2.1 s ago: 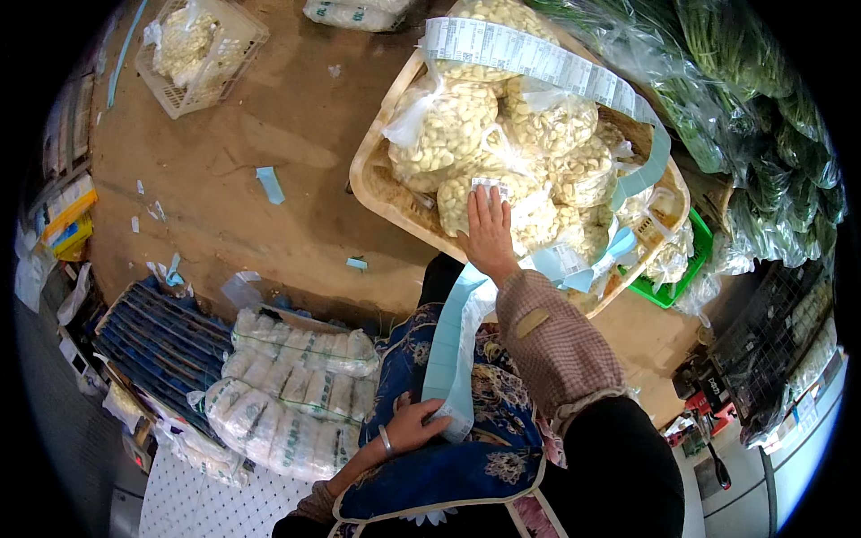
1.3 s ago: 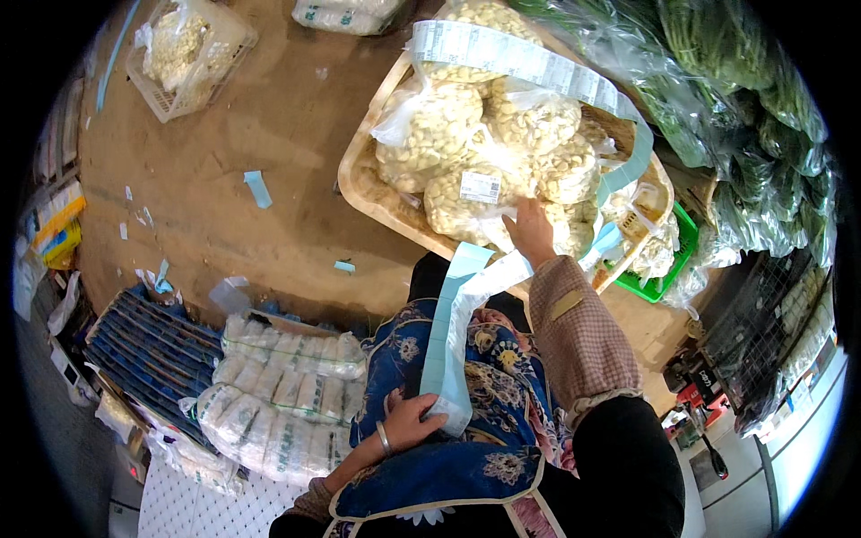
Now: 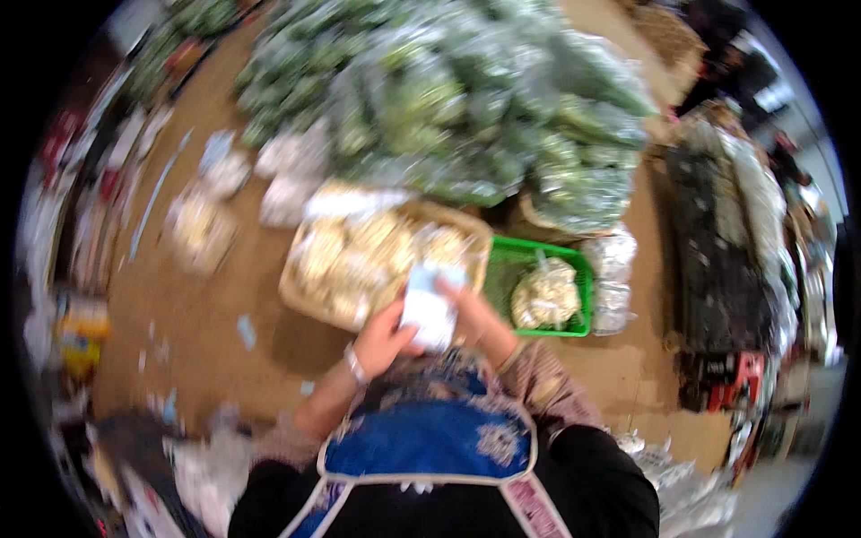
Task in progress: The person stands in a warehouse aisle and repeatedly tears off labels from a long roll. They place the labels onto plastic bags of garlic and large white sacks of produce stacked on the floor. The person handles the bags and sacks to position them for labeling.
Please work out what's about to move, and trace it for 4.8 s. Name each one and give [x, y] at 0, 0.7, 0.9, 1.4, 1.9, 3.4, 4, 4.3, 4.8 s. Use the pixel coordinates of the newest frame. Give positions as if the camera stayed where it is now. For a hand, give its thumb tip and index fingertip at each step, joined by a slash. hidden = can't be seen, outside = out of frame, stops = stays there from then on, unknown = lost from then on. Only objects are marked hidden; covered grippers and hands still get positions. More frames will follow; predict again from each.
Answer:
long label strip with blue backing: [430, 309] [287, 316] [241, 320] [202, 331] [153, 297] [210, 267] [208, 252] [210, 255] [204, 258]
left hand: [413, 329]/[420, 307] [252, 335]/[284, 333] [206, 336]/[240, 337] [186, 347]/[192, 339] [152, 299]/[159, 292] [198, 274]/[201, 273] [203, 259]/[206, 257] stops
right hand: [438, 278]/[413, 285] [287, 250]/[273, 255] [234, 263]/[227, 271] [205, 299]/[220, 298] [148, 287]/[152, 286] [227, 239]/[228, 227] [208, 245]/[219, 239] [211, 248]/[221, 241] [202, 256]/[205, 255]

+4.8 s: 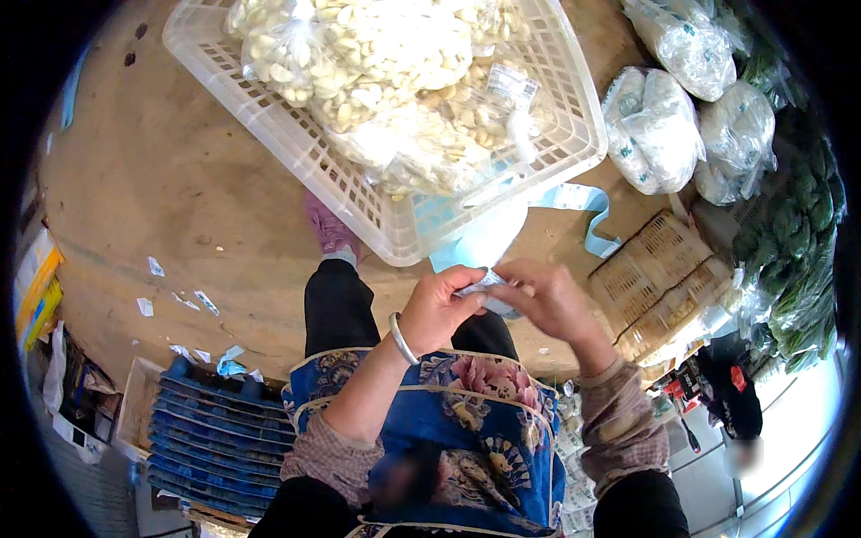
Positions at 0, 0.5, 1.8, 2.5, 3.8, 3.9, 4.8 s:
long label strip with blue backing: [484, 276] [477, 327] [496, 343] hidden [769, 479] [772, 478] [774, 462]
clear bag of peeled garlic: [410, 151] [410, 151] [441, 153] [545, 278] [685, 365] [701, 341] [701, 341]
left hand: [483, 295]/[493, 279] [479, 337]/[489, 326] [482, 352]/[490, 342] unknown
right hand: [499, 294]/[499, 275] [425, 143]/[446, 113] [477, 169]/[500, 152] [635, 444]/[647, 430] [711, 457]/[708, 458] [734, 452]/[733, 449] [778, 461]/[782, 449]

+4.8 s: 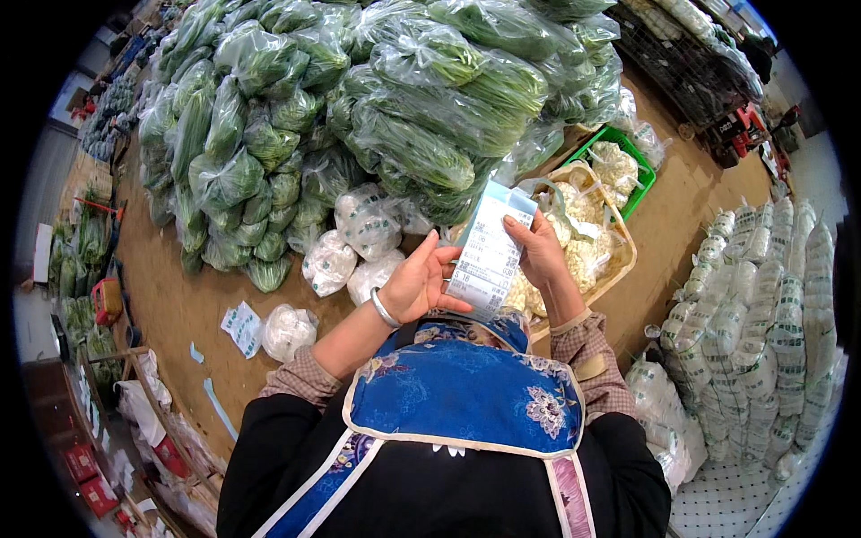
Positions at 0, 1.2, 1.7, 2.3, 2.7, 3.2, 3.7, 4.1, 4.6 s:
long label strip with blue backing: [490, 249] [447, 298] [452, 314] [446, 317] [449, 313] [444, 316] [397, 348] [383, 361] [359, 427]
left hand: [433, 231]/[478, 253] [417, 380]/[426, 354] [427, 405]/[436, 384] [419, 399]/[421, 392] [417, 403]/[421, 397] [411, 406]/[414, 400] [396, 369]/[380, 345] [382, 381]/[383, 380] [345, 428]/[353, 425]
right hand: [507, 219]/[506, 204] [470, 189]/[464, 183] [465, 185]/[462, 179] [463, 164]/[457, 158] [470, 154]/[460, 152] [466, 156]/[454, 154] [393, 324]/[380, 297] [383, 346]/[368, 320] [350, 422]/[350, 416]

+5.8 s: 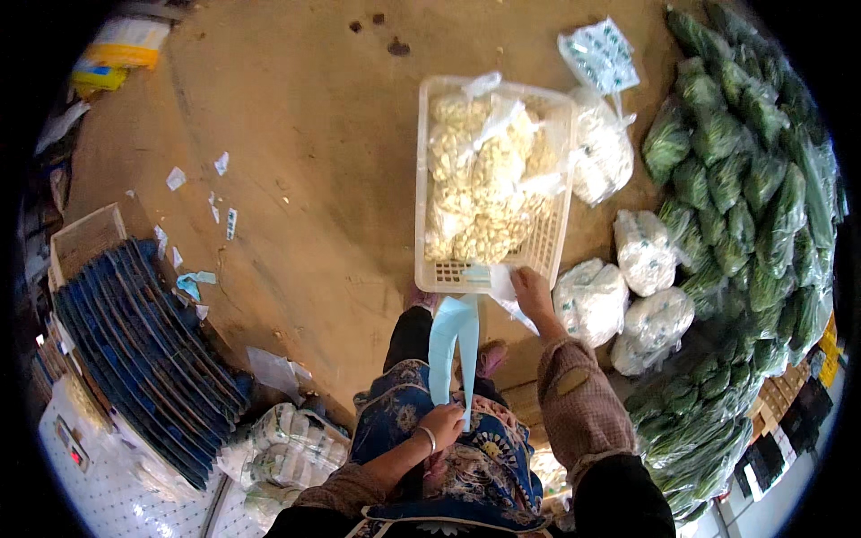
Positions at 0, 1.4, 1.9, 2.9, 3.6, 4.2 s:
long label strip with blue backing: [452, 350] [451, 361] [450, 388] outside outside outside
clear bag of peeled garlic: [500, 161] [500, 180] [475, 317] [574, 495] stops
left hand: [461, 419]/[456, 417] [443, 414]/[435, 413] [433, 405]/[426, 399] outside outside [582, 532]/[582, 523]
right hand: [513, 273]/[515, 276] [513, 208]/[515, 214] [537, 409]/[519, 412] outside outside outside

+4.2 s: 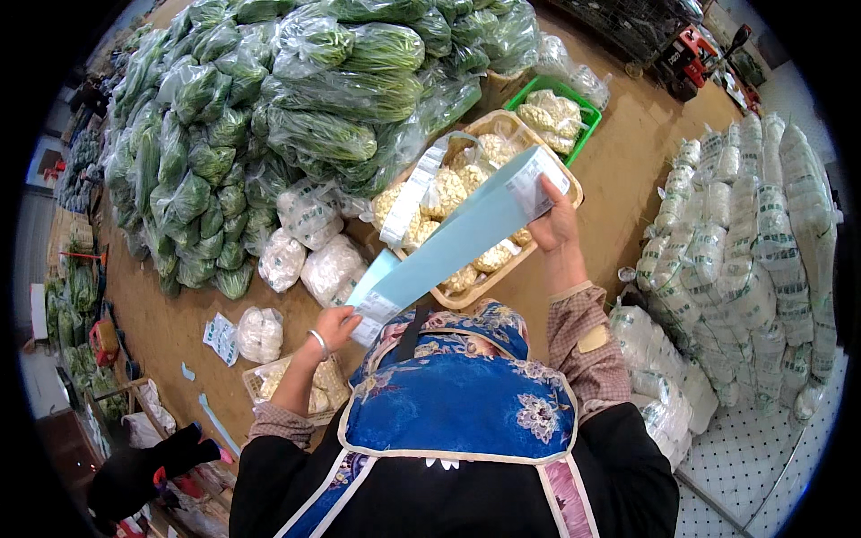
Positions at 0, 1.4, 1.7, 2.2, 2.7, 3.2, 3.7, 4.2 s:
long label strip with blue backing: [457, 242] [406, 261] [446, 236] [471, 216] [510, 186] [520, 185] [524, 191] [494, 213]
left hand: [362, 318]/[360, 319] [382, 220]/[395, 219] [413, 254]/[430, 251] [448, 264]/[458, 255] [492, 209]/[494, 207] [499, 211]/[502, 210] [487, 228]/[489, 230] [493, 231]/[498, 236]
right hand: [543, 179]/[535, 169] [430, 278]/[423, 270] [470, 214]/[458, 208] [492, 171]/[484, 162] [518, 177]/[514, 159] [528, 179]/[526, 158] [540, 176]/[539, 160] [501, 233]/[502, 229]

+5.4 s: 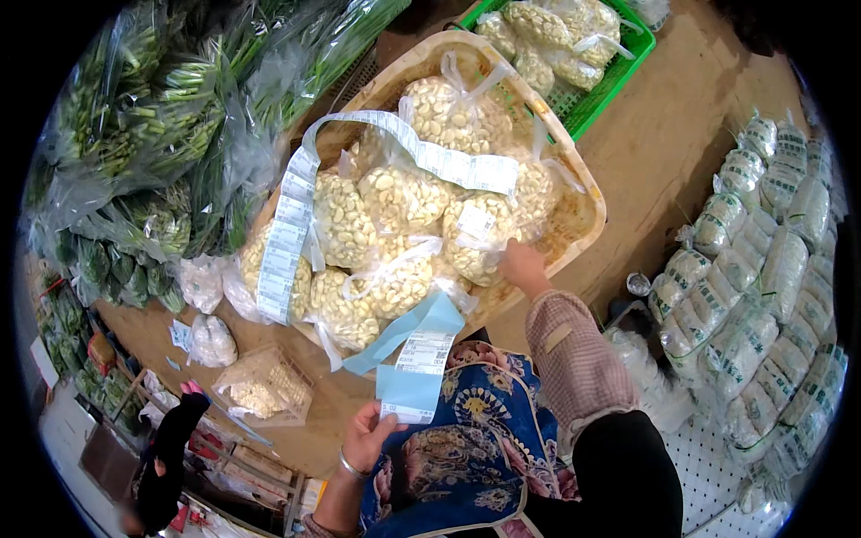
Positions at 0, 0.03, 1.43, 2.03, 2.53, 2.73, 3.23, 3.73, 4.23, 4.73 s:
long label strip with blue backing: [417, 363] [418, 363] [379, 363] [400, 370] [393, 385] [389, 386] [355, 372] [342, 363] [317, 344] [272, 366]
clear bag of peeled garlic: [404, 198] [404, 198] [404, 198] [404, 198] [404, 198] [404, 198] [406, 208] [398, 254] hidden hidden
left hand: [395, 418]/[398, 412] [396, 420]/[399, 414] [364, 390]/[372, 367] [379, 400]/[387, 385] [371, 418]/[378, 406] [367, 421]/[375, 412] [342, 407]/[351, 399] [333, 405]/[335, 388] [314, 381]/[311, 351] [258, 385]/[270, 376]
right hand: [504, 260]/[511, 233] [502, 259]/[509, 229] [394, 354]/[407, 306] [449, 285]/[447, 292] [386, 213]/[414, 185] [378, 215]/[404, 182] [407, 174]/[416, 169] [502, 194]/[499, 205] [406, 286]/[421, 260] [274, 368]/[289, 333]

